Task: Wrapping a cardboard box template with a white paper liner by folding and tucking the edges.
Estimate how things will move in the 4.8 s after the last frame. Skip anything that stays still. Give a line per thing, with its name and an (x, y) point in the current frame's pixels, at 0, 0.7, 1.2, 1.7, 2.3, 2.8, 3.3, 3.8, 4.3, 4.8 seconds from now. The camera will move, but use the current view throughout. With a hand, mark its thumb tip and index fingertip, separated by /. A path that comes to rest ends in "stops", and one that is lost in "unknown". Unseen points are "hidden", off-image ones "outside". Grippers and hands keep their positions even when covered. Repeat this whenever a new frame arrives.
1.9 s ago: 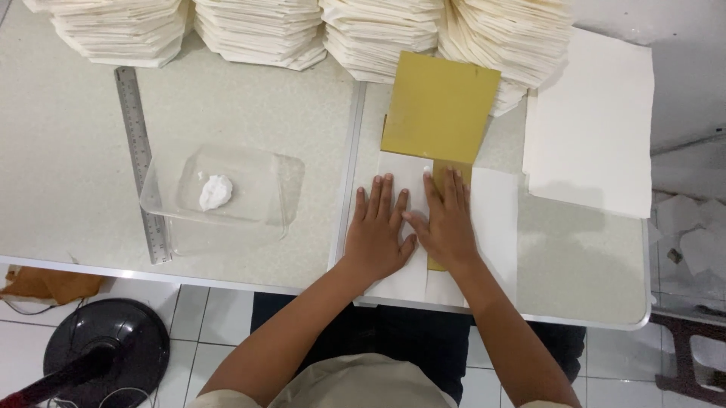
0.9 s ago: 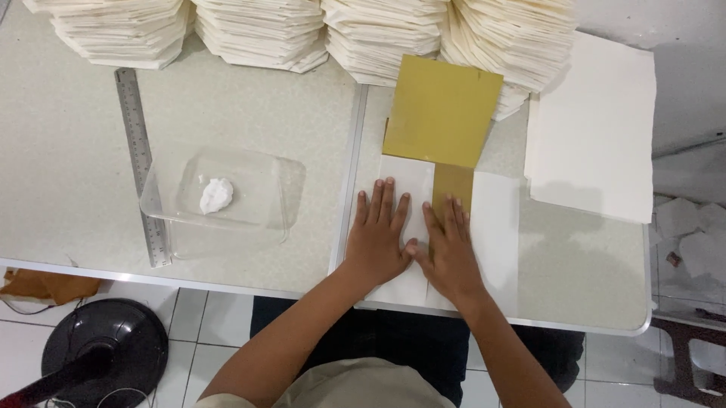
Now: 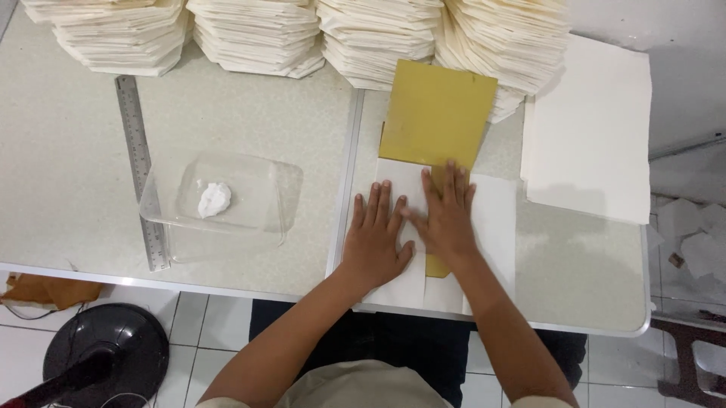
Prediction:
right hand: (403, 211)/(424, 172) (405, 200)/(426, 160) (409, 228)/(424, 191) (227, 262)/(218, 194) (218, 251)/(213, 187) (418, 301)/(427, 268) (404, 322)/(417, 292) (395, 338)/(416, 296) (392, 345)/(420, 301) (393, 345)/(416, 298)

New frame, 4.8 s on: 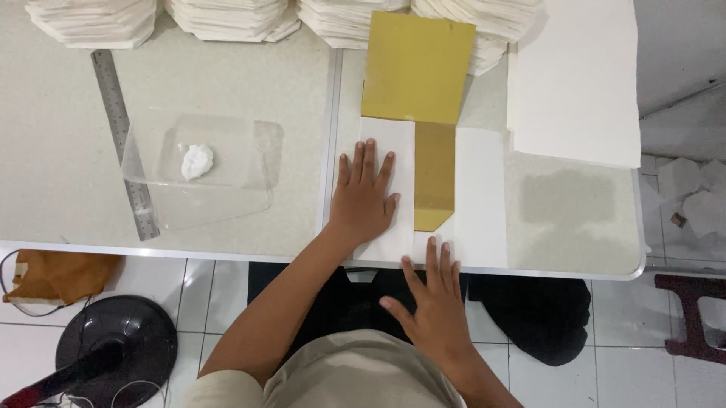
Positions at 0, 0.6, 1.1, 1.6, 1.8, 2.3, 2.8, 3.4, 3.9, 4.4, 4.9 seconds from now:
white paper liner sheet: (429, 194) (429, 194) (428, 193) (414, 193) (413, 193) (420, 192) (404, 190) stops
right hand: (384, 296)/(405, 249) (385, 272)/(411, 231) (449, 232)/(499, 195) (442, 222)/(509, 188) (449, 215)/(512, 184) (468, 191)/(520, 146) (412, 192)/(420, 142) (408, 201)/(415, 153) (408, 173)/(477, 113) (399, 123)/(468, 60) (406, 185)/(461, 127)

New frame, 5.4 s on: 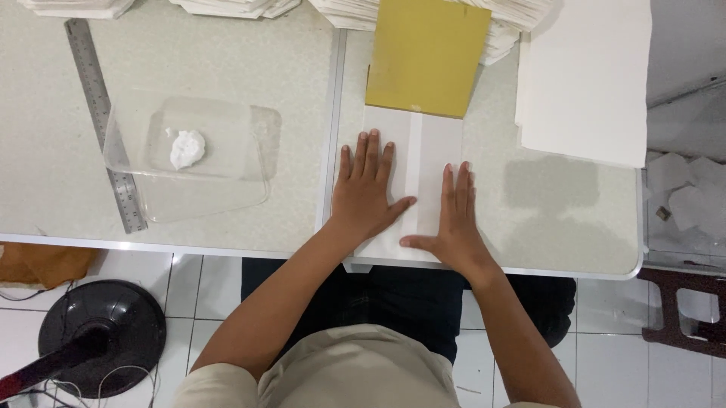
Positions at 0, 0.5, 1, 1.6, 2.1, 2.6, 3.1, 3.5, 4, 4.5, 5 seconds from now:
yellow cardboard box template: (428, 60) (428, 60) (428, 60) (421, 130) stops
white paper liner sheet: (411, 186) (410, 187) (409, 190) (407, 217) (406, 223) (403, 222) (425, 214) (424, 212) (422, 211) (407, 222) (406, 219)
left hand: (415, 198)/(391, 146) (419, 237)/(392, 149) (421, 233)/(392, 151) (423, 205)/(393, 147) (399, 210)/(356, 141) (391, 150)/(384, 111) stops
right hand: (396, 245)/(448, 166) (404, 248)/(460, 171) (423, 187)/(488, 123) (474, 147)/(516, 97) (442, 163)/(465, 117) (428, 155)/(441, 114) (212, 177)/(197, 142) (168, 193)/(183, 151) (183, 180)/(172, 120) (425, 262)/(453, 185) (392, 244)/(400, 225)

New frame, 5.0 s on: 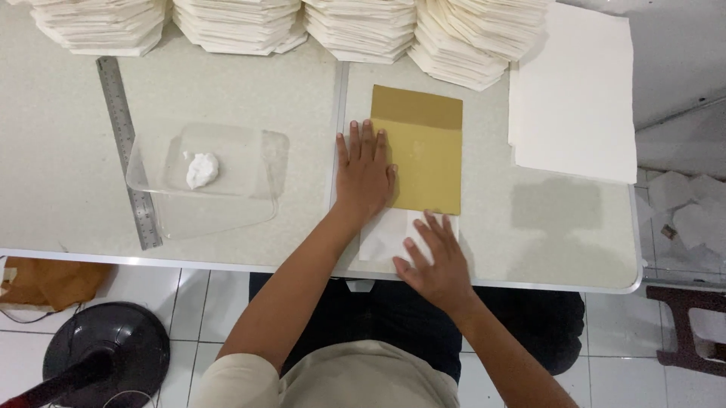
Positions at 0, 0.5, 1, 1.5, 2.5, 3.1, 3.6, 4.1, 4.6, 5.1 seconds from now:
yellow cardboard box template: (416, 150) (416, 150) (417, 148) (416, 148) (414, 137) (416, 135) stops
white paper liner sheet: (406, 233) (406, 235) (409, 230) (411, 229) (416, 207) (412, 203) (412, 201) (417, 202) stops
left hand: (392, 166)/(382, 134) (393, 167)/(383, 133) (392, 168)/(382, 134) (393, 168)/(382, 135) (416, 181)/(414, 173) (414, 172)/(421, 160) (422, 152)/(427, 159) (432, 149)/(437, 158) (428, 158)/(425, 162) (431, 148)/(437, 156)
right hand: (394, 258)/(400, 238) (410, 260)/(394, 246) (426, 226)/(413, 203) (430, 231)/(422, 199) (432, 170)/(462, 129) (438, 159)/(453, 134) (445, 155)/(457, 138) (449, 153)/(460, 137) (446, 155)/(438, 150) (449, 156)/(460, 133)

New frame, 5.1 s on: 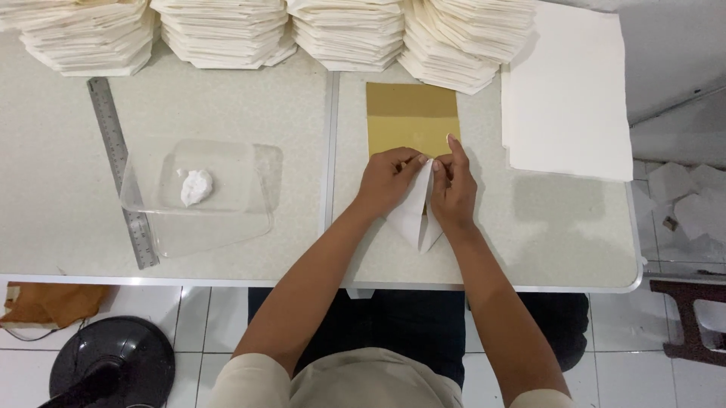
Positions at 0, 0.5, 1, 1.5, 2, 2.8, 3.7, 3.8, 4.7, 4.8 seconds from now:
left hand: (424, 155)/(430, 163) (422, 154)/(424, 162) (417, 158)/(410, 168) (412, 158)/(395, 154) (420, 157)/(410, 154) (412, 157)/(404, 166) (410, 154)/(401, 169) (413, 157)/(401, 168) (420, 151)/(399, 135) (420, 151)/(400, 135)
right hand: (441, 162)/(452, 139) (437, 156)/(456, 126) (434, 164)/(447, 139) (434, 178)/(446, 144) (439, 172)/(453, 137) (444, 177)/(454, 143) (419, 175)/(454, 138) (419, 167)/(453, 134) (418, 208)/(466, 160) (418, 226)/(463, 172)

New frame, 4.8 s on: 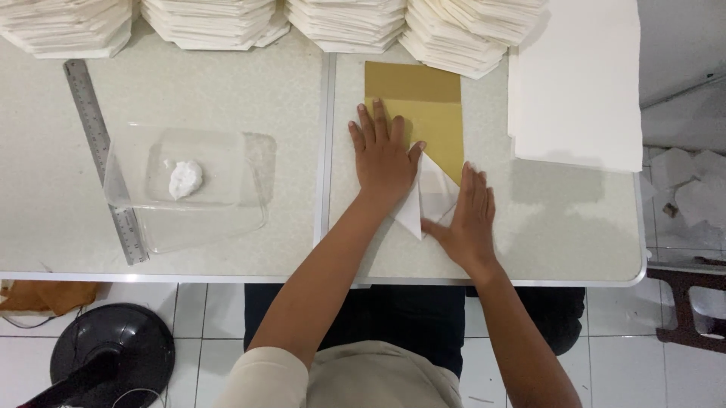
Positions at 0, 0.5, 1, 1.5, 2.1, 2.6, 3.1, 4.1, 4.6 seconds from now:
white paper liner sheet: (422, 195) (421, 194) (419, 195) (421, 198) (419, 198) (416, 193) (409, 189) stops
left hand: (421, 142)/(400, 124) (418, 139)/(399, 121) (418, 140)/(400, 123) (428, 150)/(420, 147) (421, 152)/(417, 154) (414, 148)/(405, 145) (403, 140)/(400, 144) (404, 164)/(405, 144) (393, 194)/(390, 157)
right hand: (418, 220)/(467, 164) (425, 204)/(471, 156) (448, 176)/(475, 151) (448, 182)/(492, 141) (443, 176)/(479, 133) (447, 197)/(505, 147) (432, 165)/(486, 123) (412, 140)/(461, 103) (410, 142)/(459, 104)

